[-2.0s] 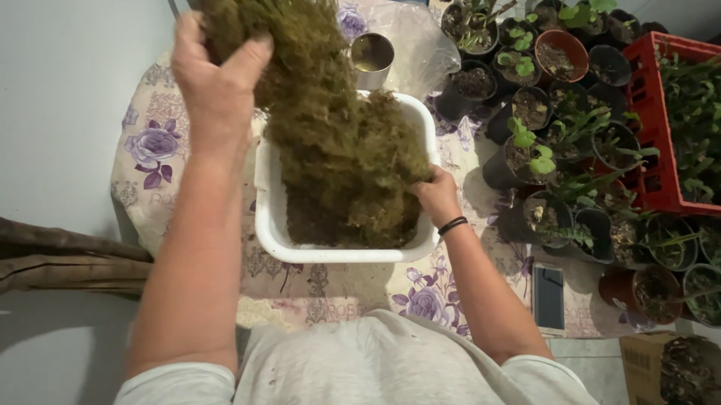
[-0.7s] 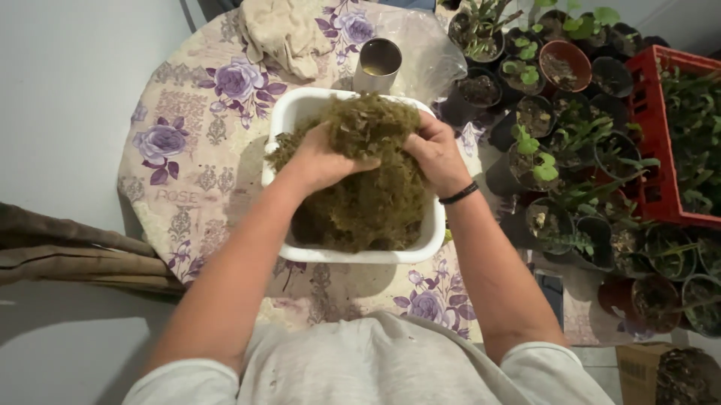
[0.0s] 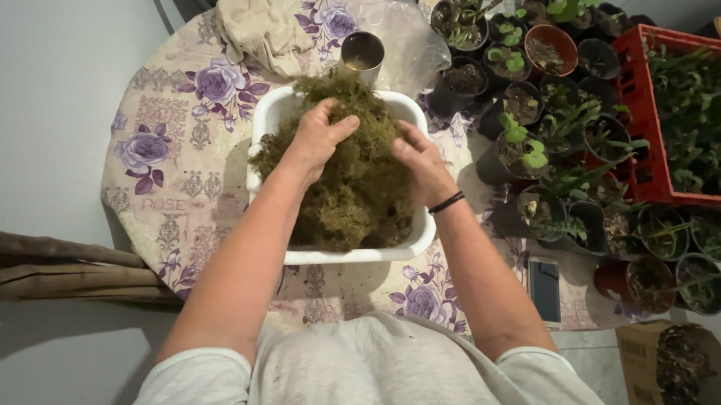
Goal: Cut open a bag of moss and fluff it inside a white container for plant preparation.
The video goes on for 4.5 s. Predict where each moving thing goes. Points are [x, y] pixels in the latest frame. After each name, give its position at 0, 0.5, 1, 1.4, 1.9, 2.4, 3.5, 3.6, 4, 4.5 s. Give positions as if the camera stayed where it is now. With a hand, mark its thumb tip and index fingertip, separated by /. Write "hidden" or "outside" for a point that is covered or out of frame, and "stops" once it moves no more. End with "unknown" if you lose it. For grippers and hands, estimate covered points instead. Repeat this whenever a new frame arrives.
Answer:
clump of green moss: [351, 166] [350, 172] [331, 164] [332, 174] [330, 137] [349, 155] [380, 114] [376, 113] [371, 111] [373, 126]
left hand: [357, 117]/[348, 110] [341, 139]/[335, 120] [342, 221]/[334, 185] [295, 181]/[307, 164] [285, 84]/[276, 65] [348, 109]/[337, 82] [327, 211]/[310, 155] [323, 215]/[306, 160] [302, 218]/[287, 160] [280, 234]/[279, 165]
right hand: [394, 143]/[397, 125] [384, 165]/[401, 151] [356, 166]/[353, 140] [369, 189]/[364, 162] [355, 186]/[372, 139] [369, 140]/[394, 75] [444, 47]/[463, 3] [451, 33]/outside outside outside

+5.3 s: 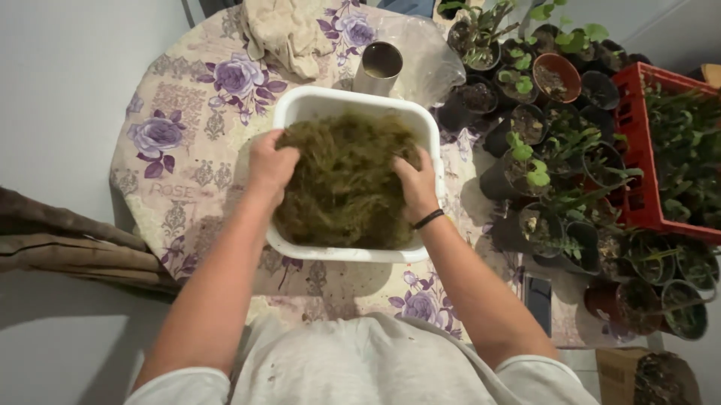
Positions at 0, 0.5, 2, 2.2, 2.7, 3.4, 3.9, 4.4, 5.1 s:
clump of green moss: [347, 180] [372, 171] [366, 174] [372, 173] [364, 173] [357, 177] [358, 178] [362, 175] [396, 160]
left hand: [300, 156]/[298, 133] [315, 181]/[317, 141] [380, 106]/[354, 103] [388, 135]/[363, 110] [344, 147]/[341, 115] [356, 128]/[343, 125] [328, 128]/[320, 129] [307, 126]/[299, 113] [326, 192]/[332, 125]
right hand: [391, 158]/[402, 142] [441, 140]/[451, 124] [388, 165]/[412, 126] [400, 158]/[416, 127] [422, 152]/[426, 142] [387, 177]/[416, 129] [444, 167]/[440, 146] [444, 151]/[454, 137] [509, 114]/[523, 99]

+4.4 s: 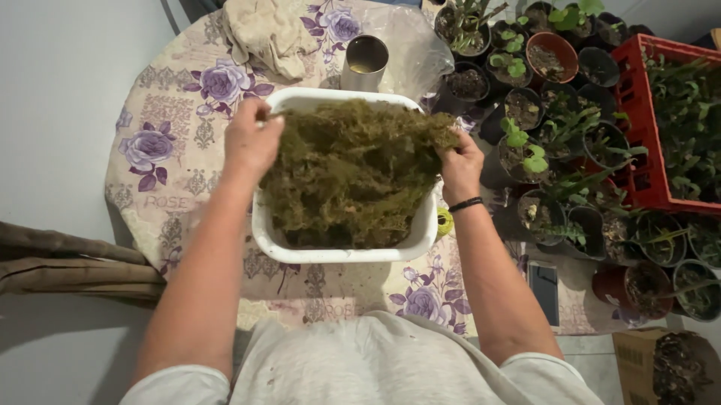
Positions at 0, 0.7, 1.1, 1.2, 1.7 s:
clump of green moss: [349, 171] [379, 153] [346, 168] [340, 169] [346, 168]
left hand: [288, 125]/[279, 112] [313, 191]/[314, 122] [300, 159]/[280, 122] [283, 154]/[277, 120] [320, 187]/[307, 134]
right hand: [433, 140]/[442, 125] [491, 97]/[504, 81] [406, 154]/[430, 116] [394, 171]/[418, 126] [405, 183]/[405, 145]

